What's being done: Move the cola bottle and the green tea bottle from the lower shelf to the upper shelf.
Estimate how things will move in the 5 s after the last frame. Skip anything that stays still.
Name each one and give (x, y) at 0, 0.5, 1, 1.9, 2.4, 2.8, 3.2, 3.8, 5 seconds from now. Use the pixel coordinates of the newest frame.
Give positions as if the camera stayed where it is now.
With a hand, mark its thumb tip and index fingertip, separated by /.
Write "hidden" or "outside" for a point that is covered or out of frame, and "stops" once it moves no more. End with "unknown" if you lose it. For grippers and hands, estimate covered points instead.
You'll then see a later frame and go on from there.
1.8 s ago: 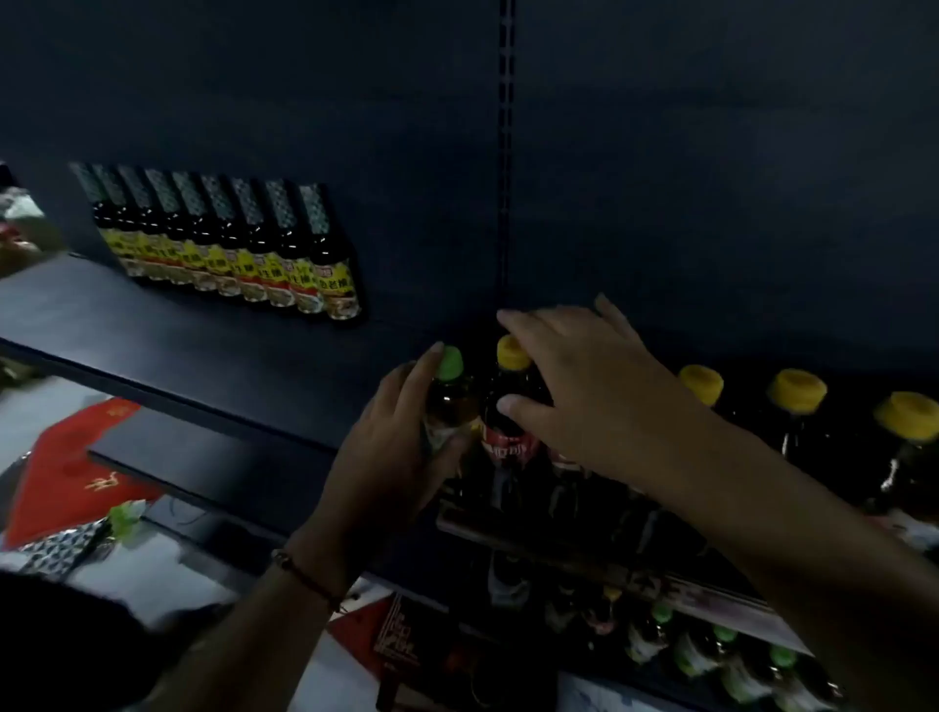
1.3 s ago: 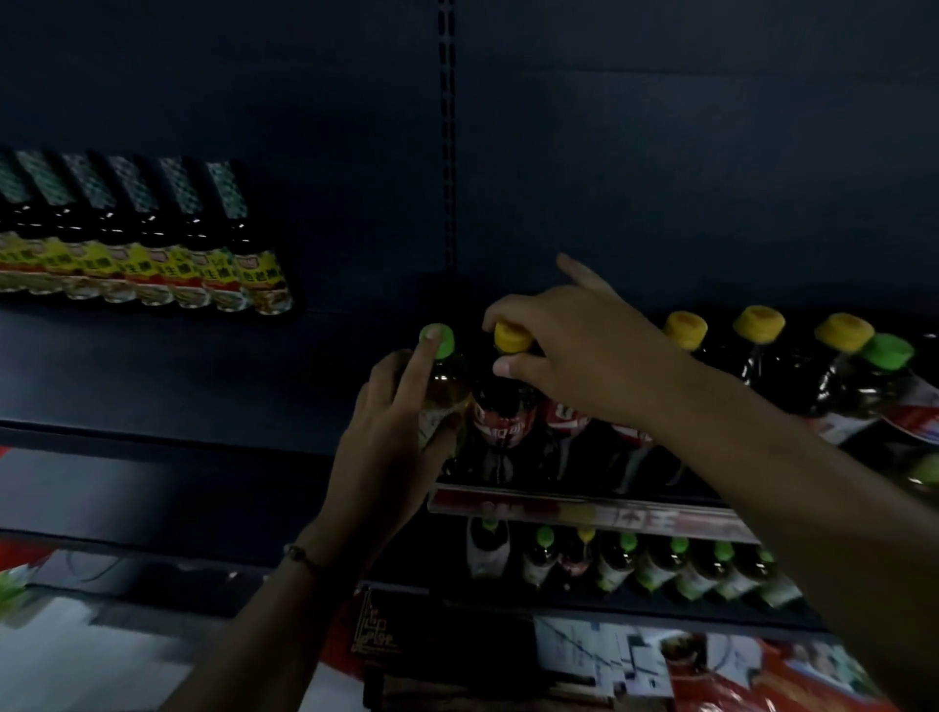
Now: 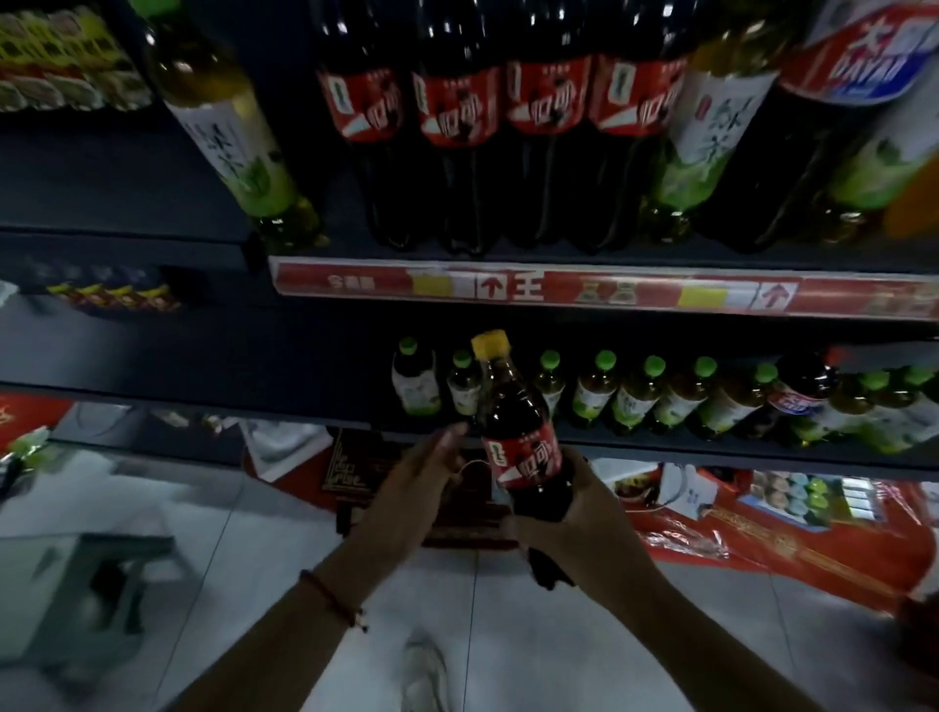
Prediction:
yellow-capped cola bottle: (525, 458) (528, 433) (483, 419) (452, 383) stops
yellow-capped cola bottle: (367, 106) (367, 106) (367, 106) (367, 106) (367, 106) (367, 106) (367, 106) (367, 106) (341, 65)
green tea bottle: (465, 386) (463, 366) (404, 441) (392, 466) (408, 441) (390, 372) (311, 221) (276, 159) (329, 189)
left hand: (459, 438)/(478, 437) (484, 373)/(478, 339) (400, 430)/(396, 428) (353, 456)/(348, 452) (346, 408)/(341, 391) (308, 357)/(275, 221) (165, 133)/outside (289, 128)/outside (377, 53)/outside
right hand: (502, 532)/(520, 470) (504, 477)/(520, 449) (464, 450)/(481, 429) (422, 467)/(438, 418) (394, 485)/(416, 440) (314, 459)/(364, 417) (231, 339)/(283, 275) (296, 333)/(319, 192) outside

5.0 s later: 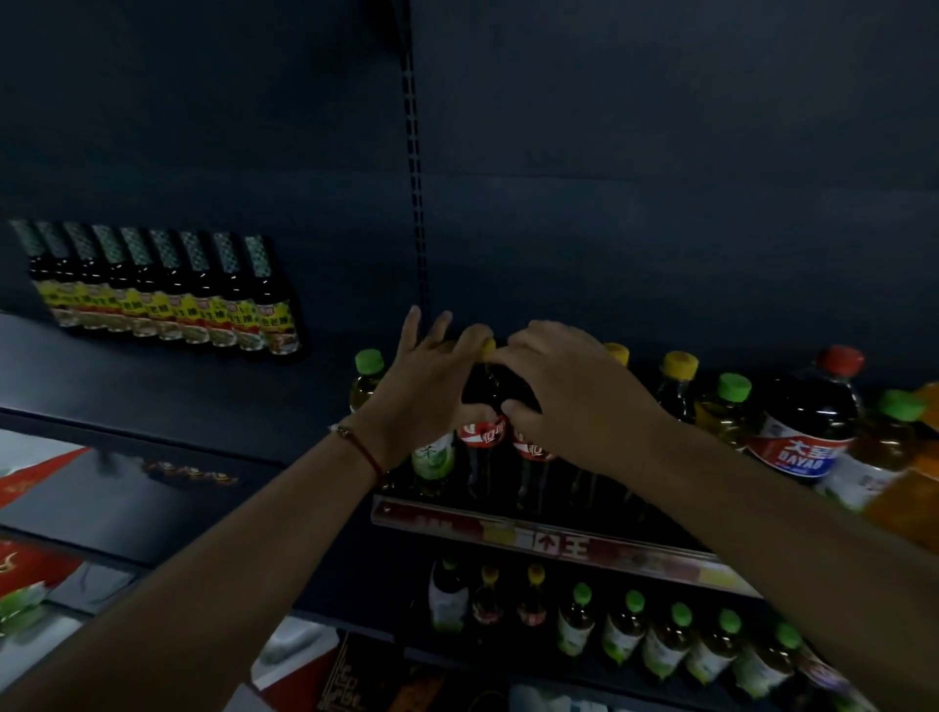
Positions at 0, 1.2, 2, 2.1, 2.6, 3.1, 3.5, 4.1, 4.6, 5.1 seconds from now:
yellow-capped cola bottle: (481, 426) (554, 666) (614, 687) (626, 687) (618, 690) (590, 615) (576, 604) (581, 635) stops
green tea bottle: (577, 621) (577, 621) (577, 621) (577, 621) (567, 664) (517, 691) (509, 681) (529, 683) (502, 568) (469, 450)
left hand: (498, 411)/(485, 336) (579, 711)/(554, 646) (582, 666)/(568, 598) (592, 652)/(572, 577) (591, 703)/(572, 651) (532, 711)/(504, 673) (519, 696)/(485, 650) outside/(496, 668) (540, 671)/(496, 580) (488, 523)/(490, 449)
right hand: (501, 399)/(489, 348) outside/(576, 711) outside outside outside (561, 665)/(584, 637) (552, 643)/(573, 618) outside (499, 682)/(531, 639) (467, 552)/(482, 503)

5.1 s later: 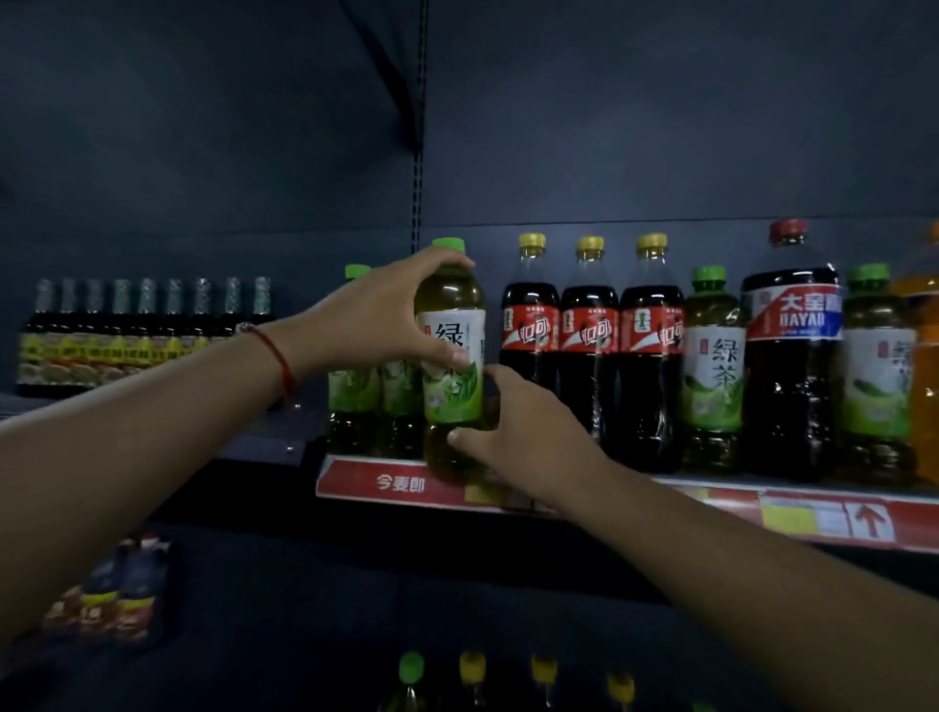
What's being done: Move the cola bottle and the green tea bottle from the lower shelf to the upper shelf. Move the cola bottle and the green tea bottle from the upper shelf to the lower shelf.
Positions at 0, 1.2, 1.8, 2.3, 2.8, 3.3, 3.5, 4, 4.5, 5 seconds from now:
yellow-capped cola bottle: (530, 335) (544, 342) (632, 483) outside outside outside outside outside outside outside
left hand: (474, 363)/(478, 268) (518, 368)/(501, 288) (716, 554)/(651, 454) outside outside outside/(699, 684) outside outside outside outside
right hand: (447, 432)/(466, 383) (525, 253)/(536, 206) (735, 357)/(722, 324) outside outside outside outside outside outside outside

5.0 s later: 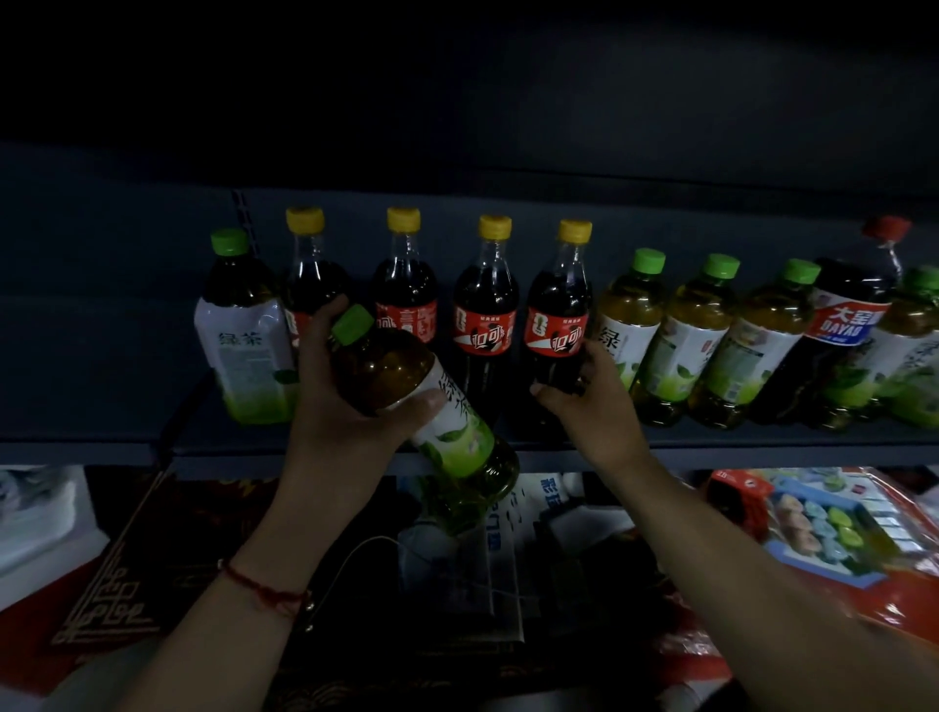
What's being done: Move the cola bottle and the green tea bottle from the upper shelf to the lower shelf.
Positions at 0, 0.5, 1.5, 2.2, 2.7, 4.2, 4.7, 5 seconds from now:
yellow-capped cola bottle: (556, 329) (565, 308) stops
yellow-capped cola bottle: outside outside outside outside outside (558, 391) (555, 444) (608, 468)
green tea bottle: (425, 407) (480, 339) outside outside stops
left hand: (439, 405)/(364, 301) (494, 327)/(357, 110) unknown
right hand: (530, 387)/(557, 341) (533, 466)/(520, 369) outside unknown

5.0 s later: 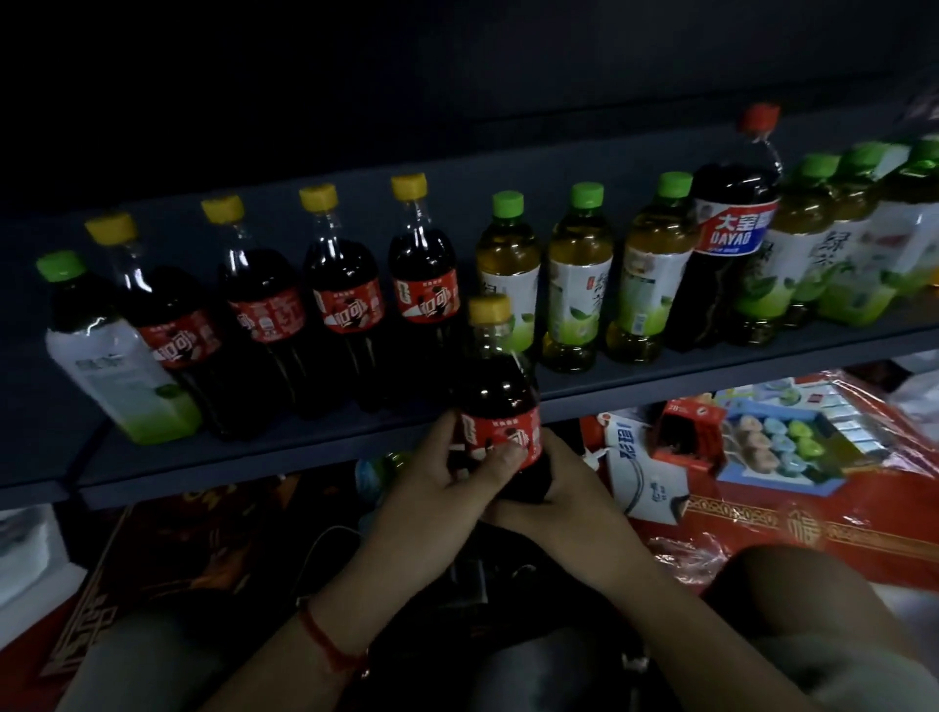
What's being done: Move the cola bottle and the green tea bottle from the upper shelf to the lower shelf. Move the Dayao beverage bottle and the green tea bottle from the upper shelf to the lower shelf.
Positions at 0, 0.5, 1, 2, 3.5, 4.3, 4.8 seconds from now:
yellow-capped cola bottle: (500, 426) (617, 381) (621, 378) (551, 290) (501, 249) stops
green tea bottle: (508, 279) (508, 279) (529, 298) (347, 404) (329, 264) hidden hidden
right hand: (483, 508)/(485, 448) (563, 437)/(582, 394) (568, 432)/(587, 394) (503, 355)/(524, 310) (392, 392)/(355, 305) unknown

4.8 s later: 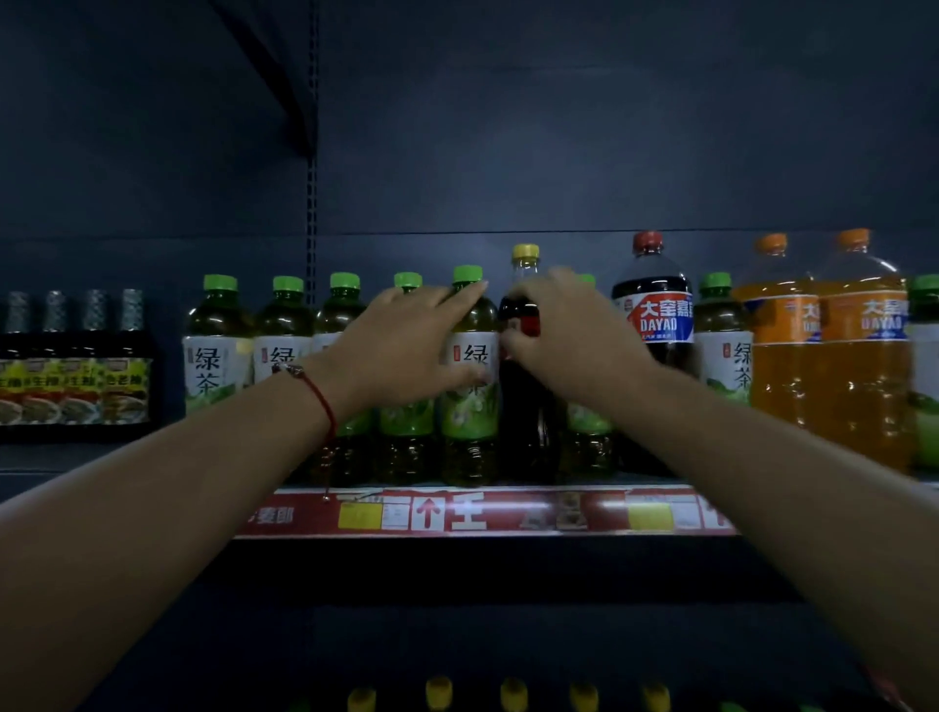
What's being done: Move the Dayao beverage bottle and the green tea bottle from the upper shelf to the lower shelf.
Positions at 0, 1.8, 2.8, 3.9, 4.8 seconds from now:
yellow-capped cola bottle: (525, 360) (636, 630) outside outside outside
green tea bottle: (469, 379) (511, 415) hidden hidden hidden
left hand: (489, 369)/(482, 271) outside/(692, 657) outside outside outside
right hand: (501, 328)/(507, 296) (748, 572)/(723, 534) outside outside outside

